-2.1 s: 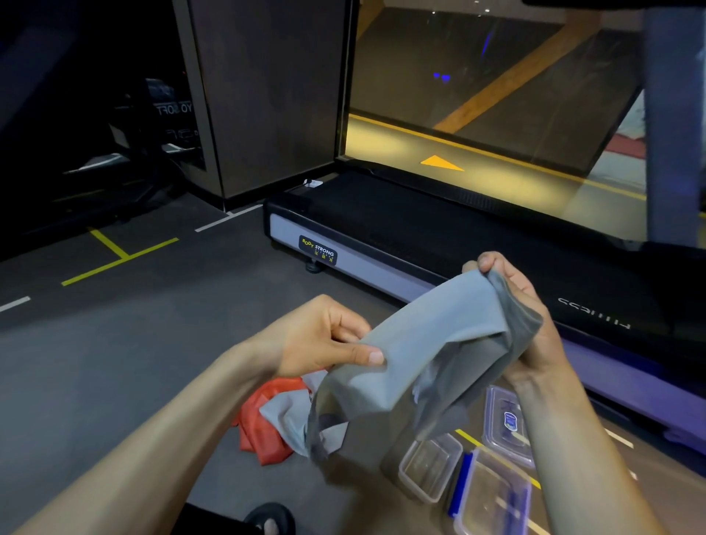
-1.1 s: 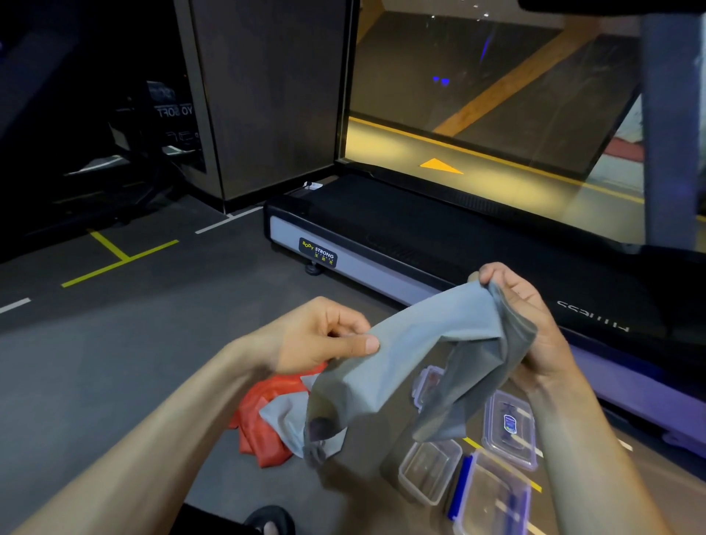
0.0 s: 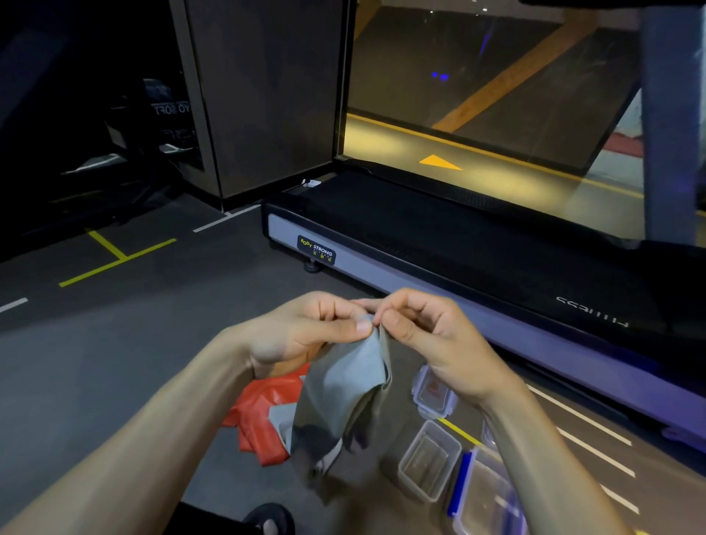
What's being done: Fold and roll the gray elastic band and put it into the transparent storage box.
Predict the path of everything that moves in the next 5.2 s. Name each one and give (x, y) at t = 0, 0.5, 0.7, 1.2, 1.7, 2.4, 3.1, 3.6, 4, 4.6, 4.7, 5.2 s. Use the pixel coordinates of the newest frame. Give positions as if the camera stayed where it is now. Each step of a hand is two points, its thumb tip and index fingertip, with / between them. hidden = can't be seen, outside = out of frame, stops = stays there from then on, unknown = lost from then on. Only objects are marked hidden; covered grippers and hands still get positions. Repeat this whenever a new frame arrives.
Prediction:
gray elastic band: (344, 381) (392, 364) (416, 351) (422, 346) (368, 343) (344, 381) (416, 337) (430, 332) (431, 337) (415, 309) (396, 334) (419, 312)
left hand: (369, 331)/(378, 351) (372, 359)/(359, 373) (377, 356)/(361, 366) (383, 349)/(373, 360) (355, 322)/(374, 331) (363, 331)/(377, 341) (373, 344)/(364, 356) (392, 344)/(380, 357) (386, 341)/(373, 359) (363, 337)/(372, 335) (366, 342)/(369, 343) (336, 304)/(343, 308)
right hand: (383, 317)/(372, 323) (425, 292)/(421, 302) (454, 271)/(452, 286) (473, 269)/(467, 283) (433, 308)/(425, 315) (376, 318)/(367, 323) (450, 262)/(449, 274) (491, 242)/(478, 256) (477, 249)/(464, 263) (467, 239)/(457, 251) (453, 243)/(442, 253) (479, 242)/(468, 256)

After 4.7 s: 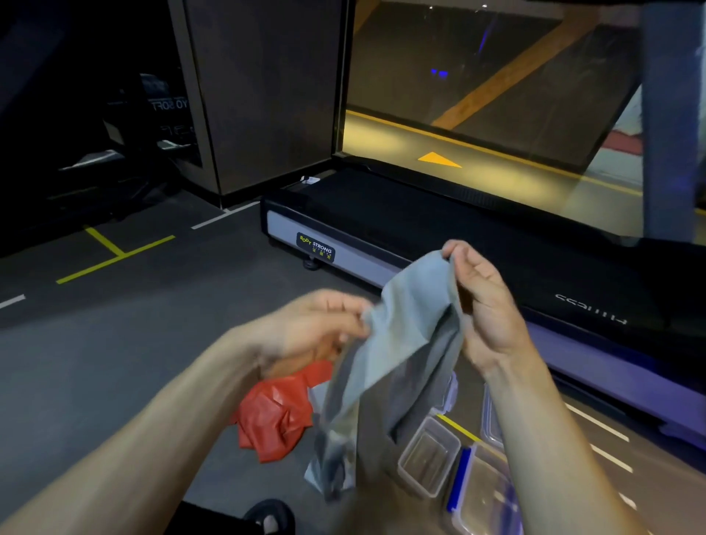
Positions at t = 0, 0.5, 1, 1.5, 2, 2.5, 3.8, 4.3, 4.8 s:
gray elastic band: (397, 331) (421, 308) (431, 335) (430, 339) (397, 342) (360, 356) (441, 325) (442, 340) (449, 336)
left hand: (368, 339)/(370, 340) (337, 301)/(345, 305) (381, 349)/(380, 353) (385, 347)/(384, 351) (355, 332)/(349, 338) (347, 315)/(377, 320) (380, 352)/(381, 358) (377, 376)/(386, 370) (379, 369)/(385, 370)
right hand: (456, 240)/(443, 250) (481, 238)/(470, 253) (489, 238)/(476, 254) (499, 246)/(488, 258) (466, 286)/(458, 299) (413, 302)/(409, 312) (494, 234)/(483, 248) (503, 232)/(490, 243) (517, 234)/(510, 247)

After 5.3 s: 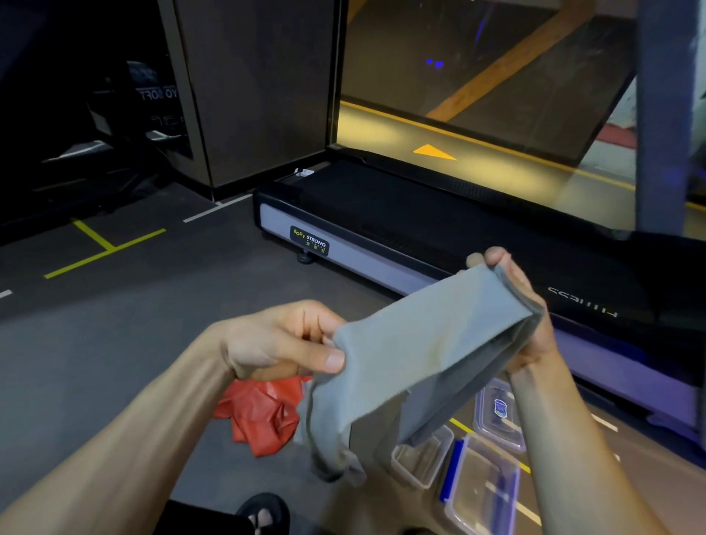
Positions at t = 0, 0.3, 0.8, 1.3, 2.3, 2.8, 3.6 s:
gray elastic band: (425, 347) (392, 340) (411, 346) (346, 342) (352, 395) (424, 318) (390, 363)
left hand: (349, 361)/(367, 370) (322, 341)/(348, 349) (337, 356)/(361, 358) (351, 283)/(373, 292) (369, 354)/(356, 362) (372, 357)/(377, 376) (405, 314)/(397, 324)
right hand: (491, 251)/(486, 266) (468, 290)/(460, 300) (485, 275)/(484, 288) (407, 308)/(403, 319) (370, 332)/(367, 337) (473, 239)/(467, 252) (412, 256)/(404, 268)

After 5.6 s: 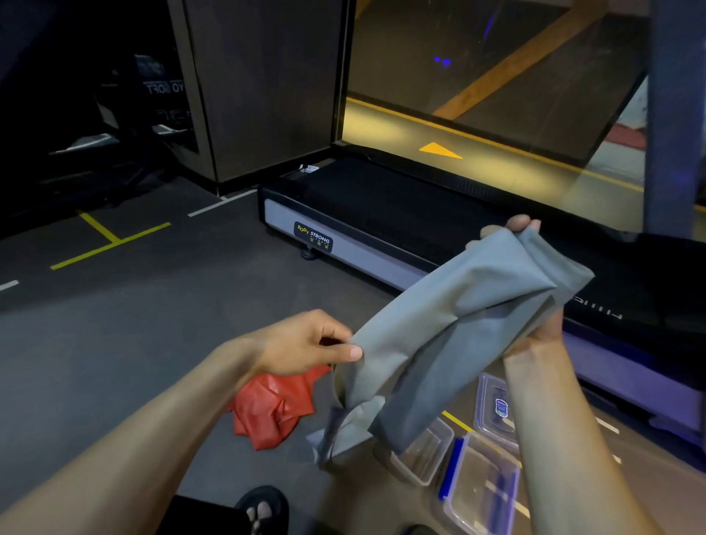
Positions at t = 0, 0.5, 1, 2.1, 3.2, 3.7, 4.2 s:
gray elastic band: (452, 320) (452, 314) (431, 310) (355, 361) (340, 392) (395, 350) (412, 335)
left hand: (368, 352)/(349, 366) (359, 347)/(330, 362) (311, 324)/(303, 346) (364, 289)/(358, 303) (367, 332)/(346, 344) (385, 332)/(375, 334) (374, 340)/(375, 343)

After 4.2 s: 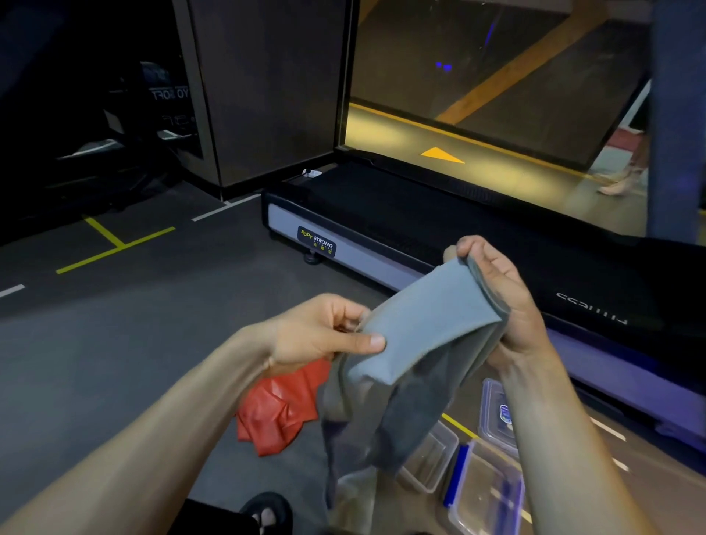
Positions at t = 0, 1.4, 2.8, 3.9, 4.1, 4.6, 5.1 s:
gray elastic band: (419, 342) (414, 318) (407, 347) (425, 349) (428, 349) stops
left hand: (381, 347)/(382, 350) (359, 303)/(359, 314) (361, 333)/(371, 353) (359, 350)/(360, 363) (357, 345)/(363, 360) (374, 350)/(369, 362) (376, 338)/(359, 358)
right hand: (465, 242)/(460, 256) (472, 237)/(463, 251) (474, 278)/(464, 288) (498, 270)/(484, 281) (502, 268)/(488, 279) stops

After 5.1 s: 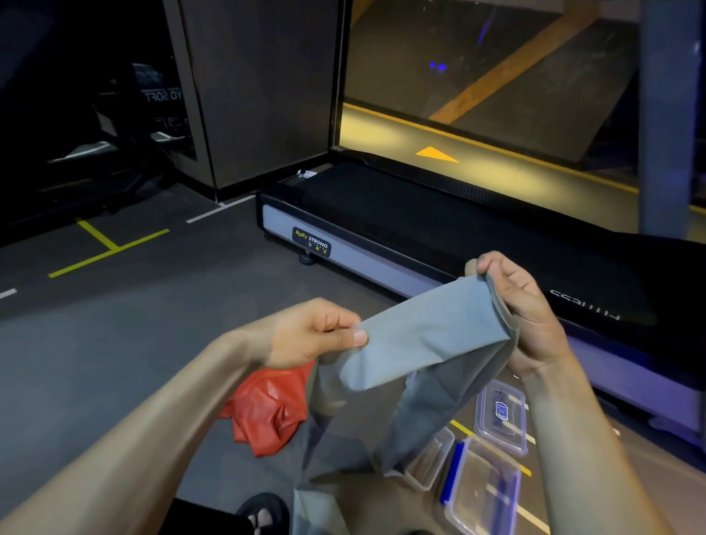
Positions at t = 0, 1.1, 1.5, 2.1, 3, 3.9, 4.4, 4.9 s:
gray elastic band: (421, 344) (370, 376) (372, 385) (344, 389) (410, 331) (343, 367) (333, 376) (375, 358)
left hand: (366, 336)/(350, 356) (370, 308)/(379, 329) (368, 317)/(386, 334) (371, 322)/(368, 347) (368, 338)/(382, 351) (362, 303)/(374, 324) (363, 326)/(368, 346) (370, 357)/(374, 356)
right hand: (490, 262)/(477, 274) (447, 291)/(440, 301) (396, 275)/(389, 284) (366, 312)/(364, 318) (463, 239)/(453, 248) (414, 262)/(405, 271) (363, 295)/(356, 303) (410, 262)/(409, 275)

